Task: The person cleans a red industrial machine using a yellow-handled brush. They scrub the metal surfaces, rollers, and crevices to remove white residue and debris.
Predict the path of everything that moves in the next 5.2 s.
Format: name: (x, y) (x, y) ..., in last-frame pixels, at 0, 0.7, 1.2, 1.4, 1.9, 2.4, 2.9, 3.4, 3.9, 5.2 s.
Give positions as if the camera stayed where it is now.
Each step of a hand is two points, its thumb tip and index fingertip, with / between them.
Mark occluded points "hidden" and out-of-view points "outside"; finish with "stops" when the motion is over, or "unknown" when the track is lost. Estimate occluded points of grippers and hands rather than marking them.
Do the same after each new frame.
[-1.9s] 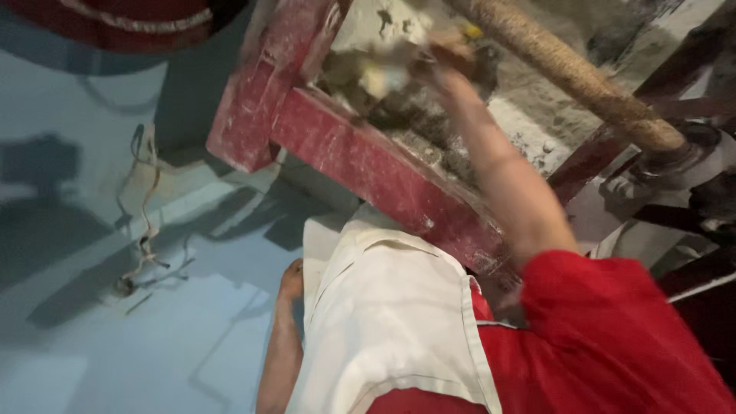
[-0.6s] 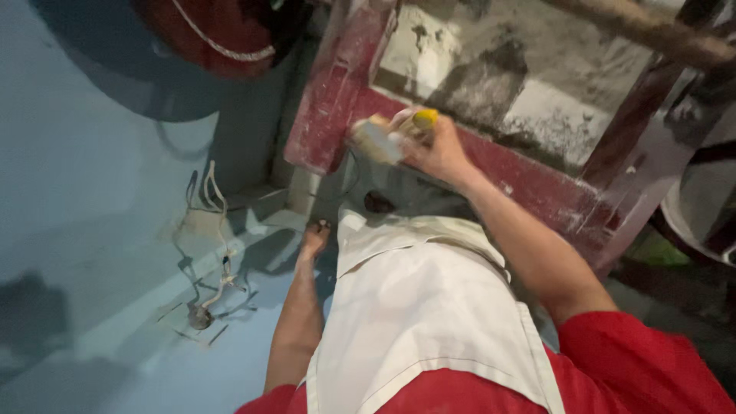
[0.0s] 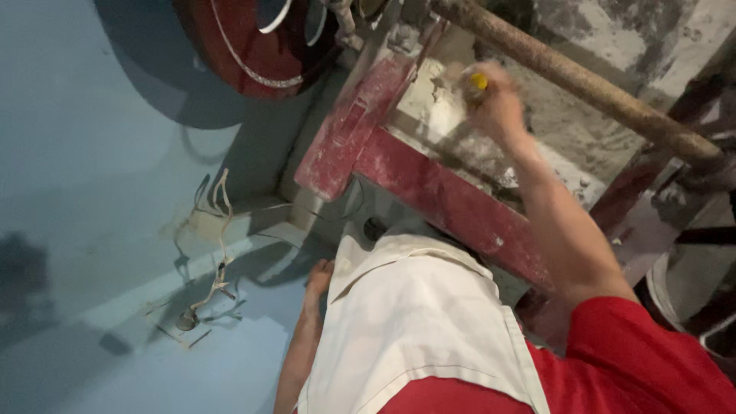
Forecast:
yellow-handled brush: (474, 85) (409, 30) (437, 77) (442, 63) (425, 99) (398, 81) (372, 55) (394, 91) (522, 159) (497, 173)
left hand: (340, 252)/(339, 256) (334, 255)/(335, 261) (334, 259)/(335, 259) (329, 249)/(325, 245) (336, 254)/(333, 249) (335, 257)/(339, 259) (329, 252)/(326, 249) (339, 258)/(341, 255) (397, 21)/outside outside
right hand: (459, 93)/(460, 82) (413, 47)/(416, 45) (442, 84)/(447, 67) (445, 65)/(438, 64) (435, 100)/(425, 100) (395, 103)/(396, 83) (378, 83)/(356, 67) (398, 112)/(381, 100) (516, 169)/(518, 161) (496, 194)/(495, 170)

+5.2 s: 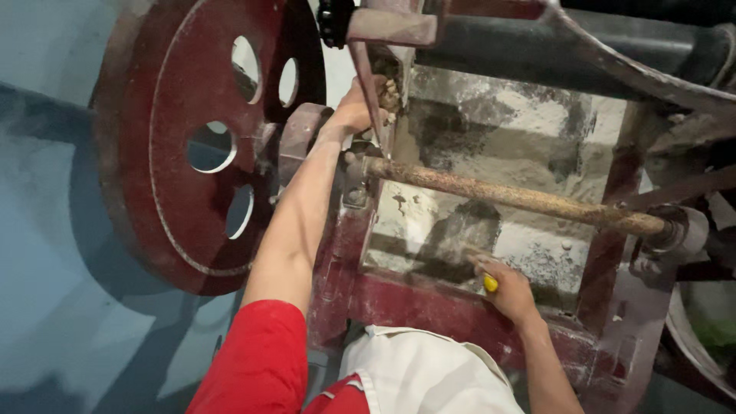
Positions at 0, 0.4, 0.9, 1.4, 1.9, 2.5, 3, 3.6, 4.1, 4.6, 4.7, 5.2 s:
yellow-handled brush: (482, 269) (476, 272) (472, 272) (476, 270) (479, 274) (478, 267) (469, 273) (467, 270) (470, 268) (467, 270) stops
brown clump of debris: (390, 94) (395, 90) (395, 101) (417, 126) (438, 151) stops
left hand: (392, 113)/(384, 68) (401, 104)/(394, 77) (399, 114)/(397, 87) (393, 97)/(395, 102) (399, 81)/(400, 72) (395, 106)/(383, 93) (395, 96)/(392, 95) (400, 100)/(405, 88) (393, 107)/(394, 97) (398, 116)/(400, 94) (395, 120)/(394, 116) (400, 89)/(405, 73)
right hand: (489, 289)/(479, 268) (476, 290)/(472, 269) (473, 283)/(469, 268) (482, 290)/(474, 270) (486, 292)/(478, 274) (484, 286)/(475, 266) (474, 288)/(467, 270) (475, 289)/(464, 268) (476, 288)/(467, 267) (474, 288)/(465, 268) (472, 285)/(462, 265) (468, 286)/(460, 268)

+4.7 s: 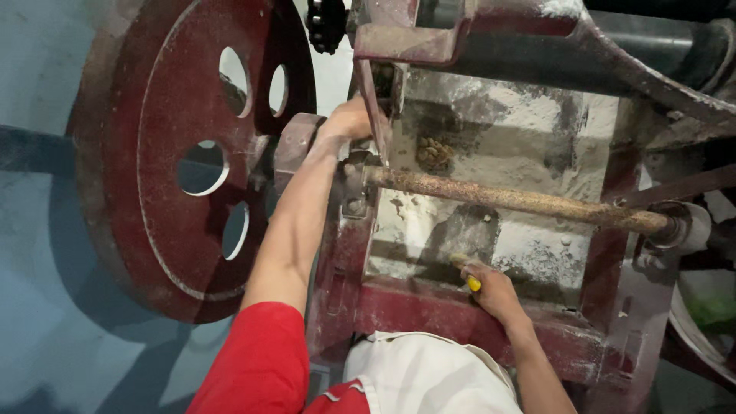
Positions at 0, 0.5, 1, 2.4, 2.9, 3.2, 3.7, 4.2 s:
yellow-handled brush: (467, 274) (465, 273) (461, 272) (464, 271) (497, 166) (374, 118) (422, 130) (442, 139)
left hand: (390, 127)/(389, 122) (395, 96)/(399, 78) (402, 110)/(411, 85) (386, 118)/(365, 83) (354, 210)/(348, 192) (378, 315)/(361, 292) (366, 294)/(321, 264) (360, 296)/(328, 264)
right hand: (475, 289)/(464, 270) (471, 290)/(461, 272) (466, 284)/(457, 271) (469, 287)/(459, 273) (493, 179)/(492, 168) (377, 122)/(372, 112) (417, 135)/(415, 125) (434, 139)/(438, 138)

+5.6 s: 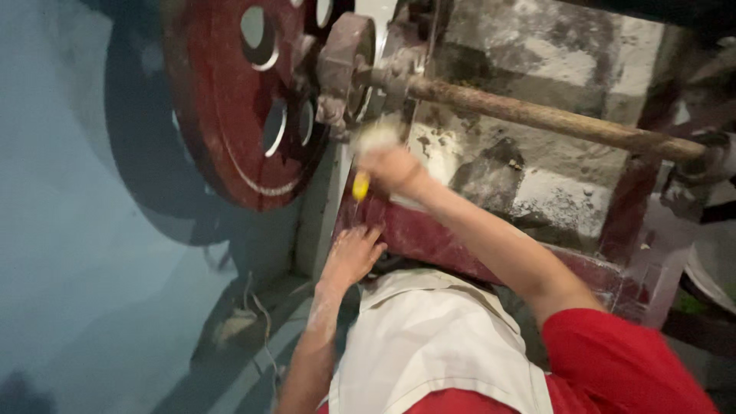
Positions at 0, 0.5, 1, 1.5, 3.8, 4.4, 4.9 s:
yellow-handled brush: (370, 159) (548, 131) outside outside outside outside outside
left hand: (383, 246)/(379, 227) (376, 236)/(376, 214) (398, 228)/(404, 205) (413, 239)/(413, 214) (419, 248)/(420, 219) (426, 248)/(428, 220) (448, 247)/(449, 216)
right hand: (369, 180)/(363, 164) (541, 134)/(544, 126) outside outside outside outside unknown

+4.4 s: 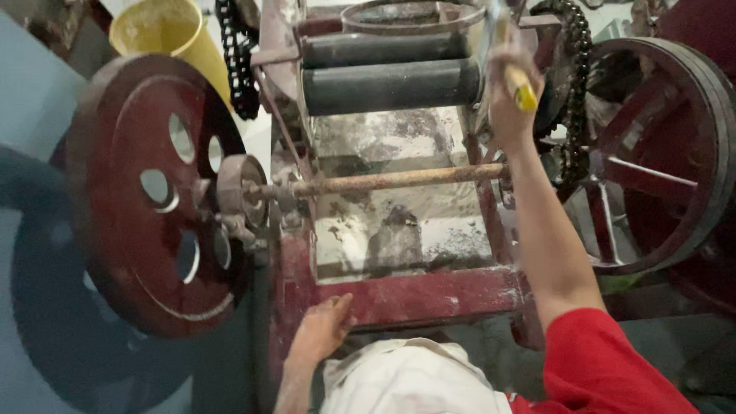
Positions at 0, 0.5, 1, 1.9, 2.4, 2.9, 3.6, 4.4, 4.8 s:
yellow-handled brush: (509, 58) (445, 20) outside (424, 111) (443, 177) (431, 208) (512, 252) stops
left hand: (352, 320)/(346, 295) (370, 310)/(362, 284) (363, 306)/(353, 282) (354, 311)/(348, 286) (355, 325)/(350, 299) (361, 326)/(355, 301) (462, 163)/(474, 147) (453, 162)/(458, 145) (477, 153)/(485, 136)

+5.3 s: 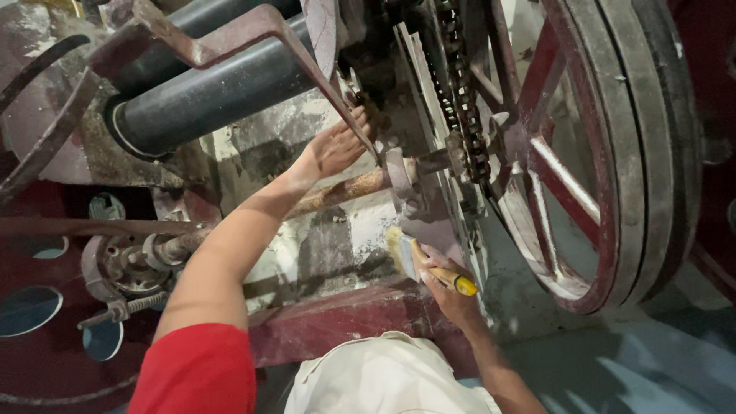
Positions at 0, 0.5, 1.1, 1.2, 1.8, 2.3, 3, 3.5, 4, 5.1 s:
yellow-handled brush: (425, 263) (417, 262) (416, 260) (417, 258) (417, 258) (413, 256) (414, 258) (407, 86) (405, 89) (399, 81)
left hand: (343, 140)/(362, 125) (358, 138)/(366, 125) (374, 128)/(376, 121) (375, 125)/(377, 121) (386, 127)/(378, 110) (365, 135)/(367, 128) (365, 125)/(368, 134) (374, 141)/(377, 133) (359, 161)/(360, 132) (304, 259)/(300, 234)
right hand: (424, 274)/(427, 263) (415, 273)/(417, 263) (414, 271)/(416, 262) (416, 270)/(418, 260) (415, 268)/(416, 259) (412, 268)/(412, 260) (414, 267)/(416, 253) (403, 109)/(397, 91) (406, 98)/(393, 88) (393, 91)/(394, 87)

